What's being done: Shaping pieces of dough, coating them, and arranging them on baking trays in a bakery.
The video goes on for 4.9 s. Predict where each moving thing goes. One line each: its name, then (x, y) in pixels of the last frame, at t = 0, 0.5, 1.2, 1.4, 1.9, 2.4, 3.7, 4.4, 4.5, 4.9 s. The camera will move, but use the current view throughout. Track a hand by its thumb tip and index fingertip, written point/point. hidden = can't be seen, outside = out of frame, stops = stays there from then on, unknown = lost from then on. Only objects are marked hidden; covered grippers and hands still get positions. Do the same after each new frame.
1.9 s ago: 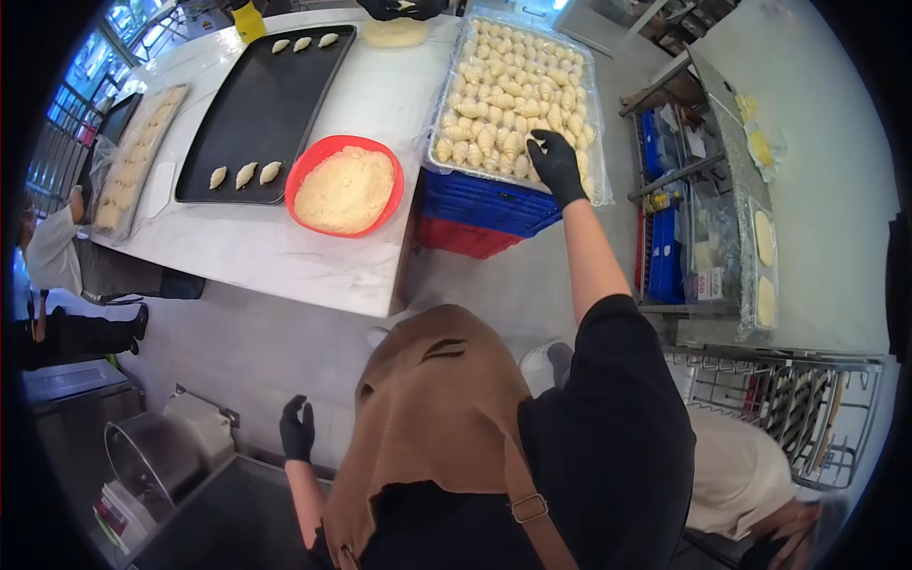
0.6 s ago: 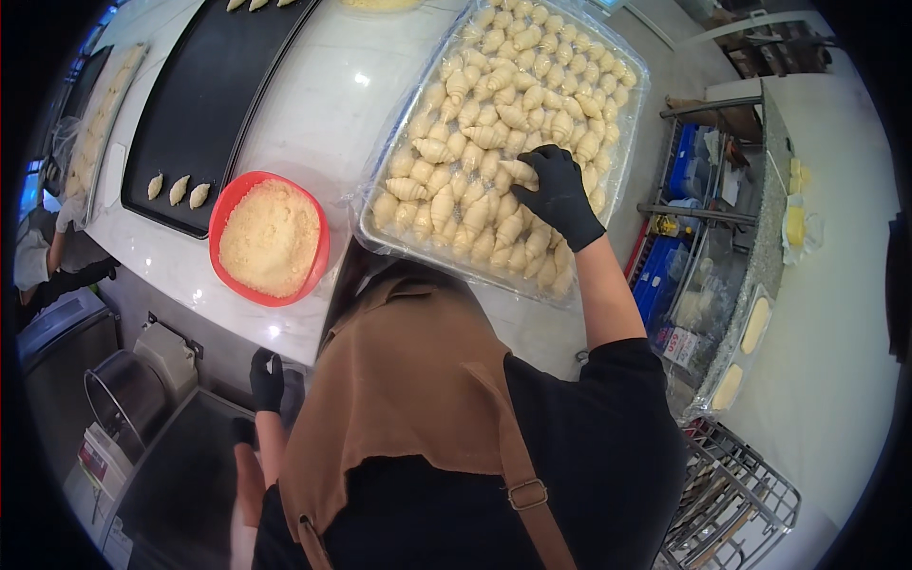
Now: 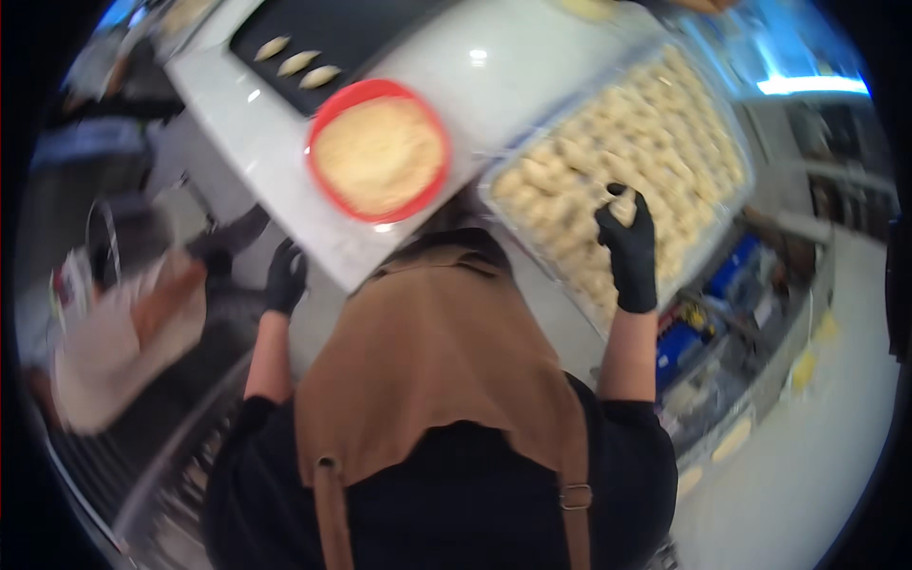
rolled dough piece: (623, 208) (400, 147) (383, 162) (384, 153) (379, 157) (355, 148) (364, 149) (378, 143) (379, 144) (370, 153)
left hand: (301, 261)/(302, 248) (287, 238)/(280, 222) (262, 239)/(255, 225) (271, 215)/(263, 198) (365, 171)/(361, 135) (345, 162)/(342, 138) (360, 165)/(360, 132) (357, 162)/(363, 142) (356, 162)/(363, 143) (365, 171)/(367, 154)
right hand: (599, 215)/(609, 187) (399, 165)/(400, 137) (381, 178)/(378, 149) (385, 156)/(388, 141) (397, 140)/(388, 149) (398, 152)/(407, 130) (385, 141)/(376, 139) (398, 134)/(386, 132) (395, 140)/(385, 137) (378, 152)/(373, 148)

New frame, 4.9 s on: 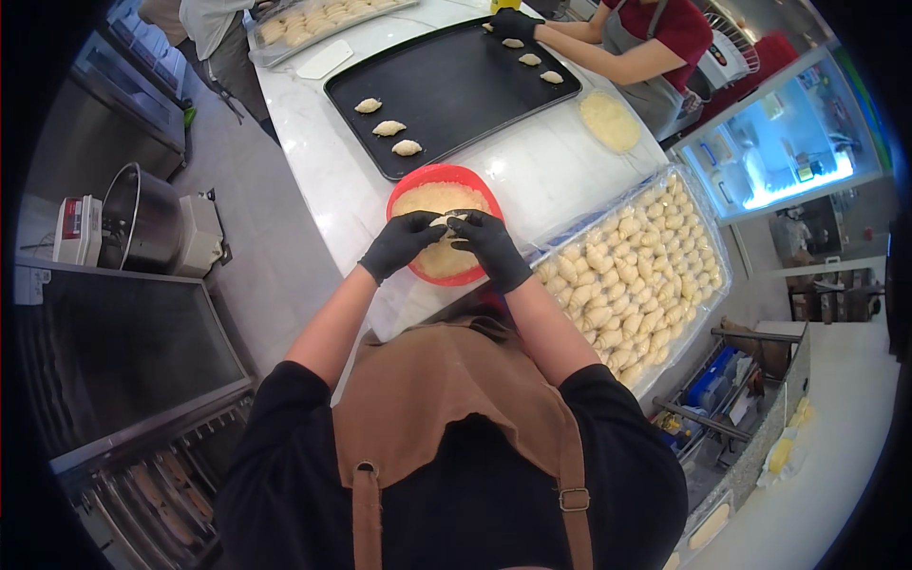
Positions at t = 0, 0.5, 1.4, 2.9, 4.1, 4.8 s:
rolled dough piece: (446, 222) (430, 223) (440, 234) (441, 228) (602, 315) (631, 307)
left hand: (438, 236)/(439, 224) (426, 234)/(427, 215) (428, 243)/(434, 218) (430, 237)/(432, 219) (523, 313)/(533, 292) (528, 316)/(538, 287)
right hand: (456, 223)/(449, 220) (444, 229)/(451, 207) (444, 249)/(447, 215) (473, 239)/(474, 232) (589, 325)/(607, 309) (622, 312)/(638, 306)

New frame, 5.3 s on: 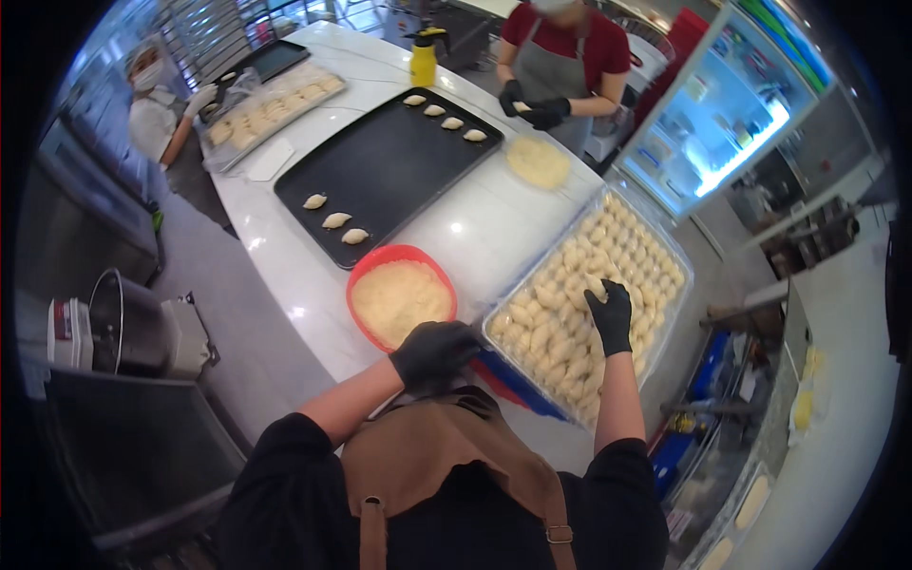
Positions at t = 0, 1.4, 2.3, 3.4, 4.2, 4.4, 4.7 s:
rolled dough piece: (596, 286) (399, 168) (412, 195) (442, 191) (477, 155) (490, 158) (472, 143)
black baking tray: (385, 168) (385, 168) (387, 168) (366, 160) (372, 117) (381, 116) (372, 112)
left hand: (466, 350)/(472, 336) (309, 259)/(320, 264) (322, 165)/(321, 166) (298, 147)/(320, 149) (286, 98)/(297, 100) (292, 96)/(302, 98) (293, 95)/(304, 97)
right hand: (587, 294)/(599, 284) (392, 178)/(409, 158) (396, 205)/(412, 195) (426, 189)/(449, 186) (467, 154)/(480, 160) (478, 156)/(490, 161) (463, 134)/(478, 139)

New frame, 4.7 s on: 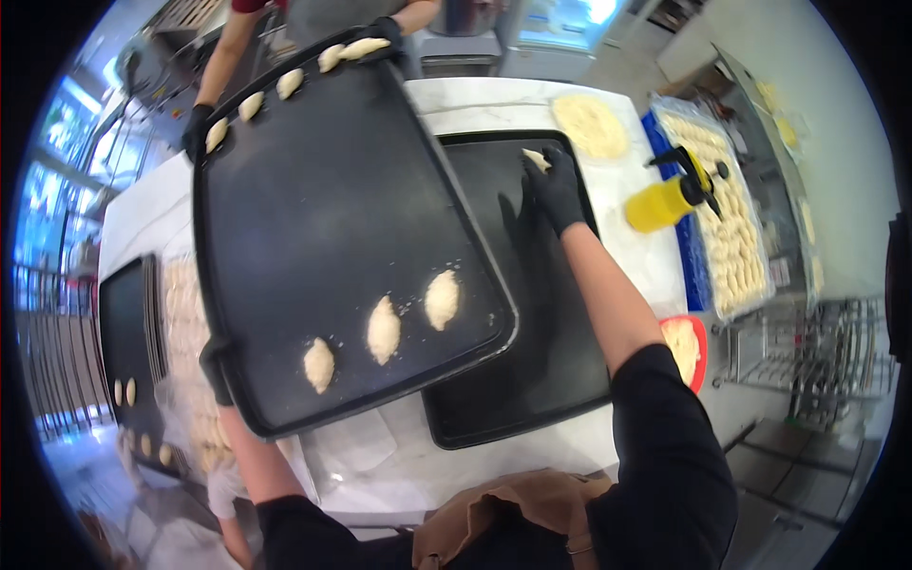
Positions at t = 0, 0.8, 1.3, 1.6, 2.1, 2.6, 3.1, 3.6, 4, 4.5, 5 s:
black baking tray: (339, 231) (306, 263) (352, 322) (380, 324) (409, 322) (402, 341) (438, 392) (439, 420) (518, 512) (541, 556) outside
black baking tray: (524, 285) (524, 285) (524, 285) (524, 285) (524, 285) (524, 285) (524, 285) (524, 285) (524, 285) (524, 285) (508, 315)
left hand: (226, 342)/(235, 320) (221, 327)/(237, 305) (229, 208)/(215, 183) (253, 179)/(236, 150) (267, 185)/(255, 170) (254, 197)/(230, 190) (179, 380)/(187, 370) (367, 545)/(379, 508) outside outside outside
right hand: (530, 159)/(541, 150) (472, 250)/(450, 253) (494, 367)/(472, 365) (519, 378)/(499, 371) (545, 393)/(523, 381) (548, 411)/(524, 385) (557, 405)/(540, 390) (539, 416)/(530, 419) (583, 463)/(560, 458) (595, 486)/(575, 488) (566, 369)/(546, 383)

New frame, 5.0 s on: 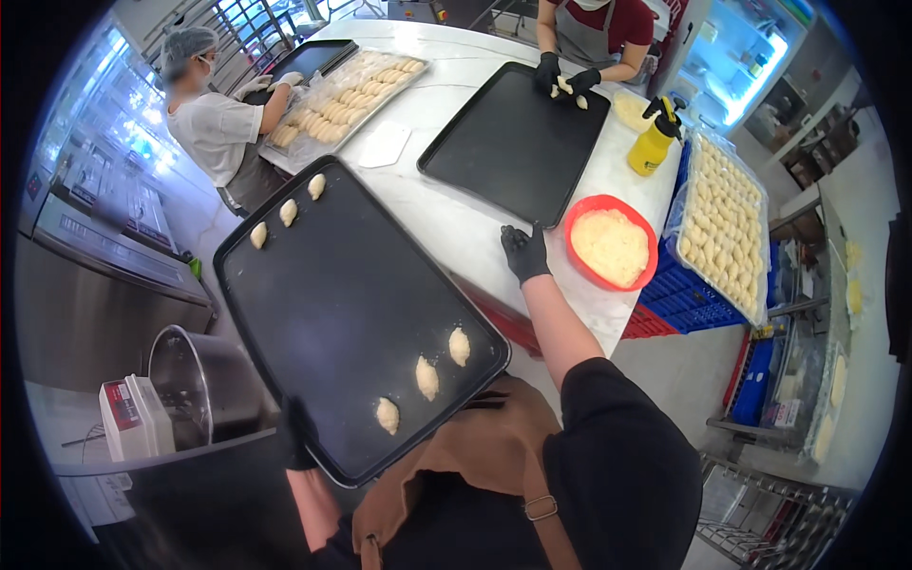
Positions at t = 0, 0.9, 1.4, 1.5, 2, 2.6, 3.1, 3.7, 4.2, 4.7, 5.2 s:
black baking tray: (353, 316) (336, 273) (350, 258) (361, 251) (368, 259) (414, 273) (484, 267) (535, 246) (527, 231) stops
black baking tray: (516, 140) (515, 117) (500, 105) (503, 99) (488, 85) stops
red bowl of crumb coating: (610, 244) (610, 244) (610, 244) (610, 244) (610, 244) (597, 236) (587, 161) (582, 139) stops
left hand: (288, 400)/(302, 388) (279, 388)/(293, 377) (293, 379)/(304, 367) (299, 371)/(310, 359) (312, 351)/(324, 347) (359, 346)/(376, 350) (444, 350)/(461, 358) (506, 325)/(514, 333) (486, 314)/(453, 314) (695, 215)/(701, 203) (684, 228)/(691, 216)
right hand: (535, 222)/(516, 226) (496, 184)/(490, 175) (493, 161)/(488, 152) (498, 152)/(492, 144) (565, 156)/(571, 148) (630, 259)/(625, 263) (607, 184)/(599, 188) (596, 152)/(586, 167) (737, 267)/(732, 263) (741, 275)/(747, 283) (744, 286)/(738, 275)

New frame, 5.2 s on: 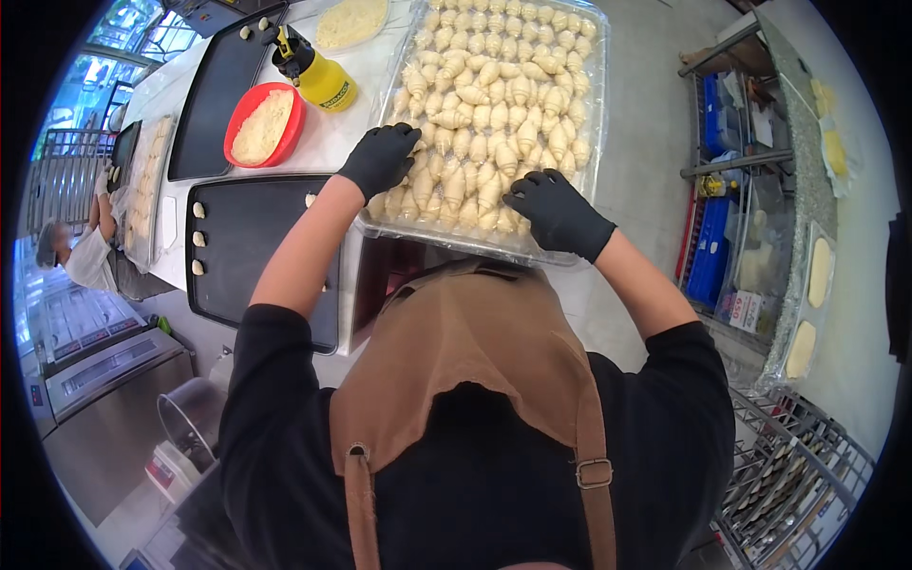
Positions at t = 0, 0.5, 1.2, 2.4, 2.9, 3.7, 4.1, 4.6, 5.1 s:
rolled dough piece: (418, 142) (405, 163) (438, 138) (453, 14) (463, 15) (464, 6) stops
rolled dough piece: (514, 198) (532, 200) (521, 118) (491, 10) (491, 15) (498, 7) stops
rolled dough piece: hidden hidden hidden hidden hidden (538, 71) (536, 18) hidden hidden
rolled dough piece: hidden hidden hidden hidden hidden hidden (461, 80) (490, 49) (483, 31)
left hand: (406, 159)/(418, 134) (400, 172)/(411, 145) (432, 125)/(445, 124) (460, 22)/(445, 9) (468, 21)/(454, 5) (466, 87)/(446, 72) (468, 89)/(451, 76) (493, 57)/(482, 47) (504, 87)/(488, 73)
right hand: (531, 212)/(514, 198) (543, 203)/(531, 189) (527, 107)/(505, 114) (488, 18)/(494, 5) (490, 23)/(495, 7) (538, 82)/(546, 64) (534, 27)/(535, 11) (531, 109)/(508, 90) (525, 45)/(525, 28)

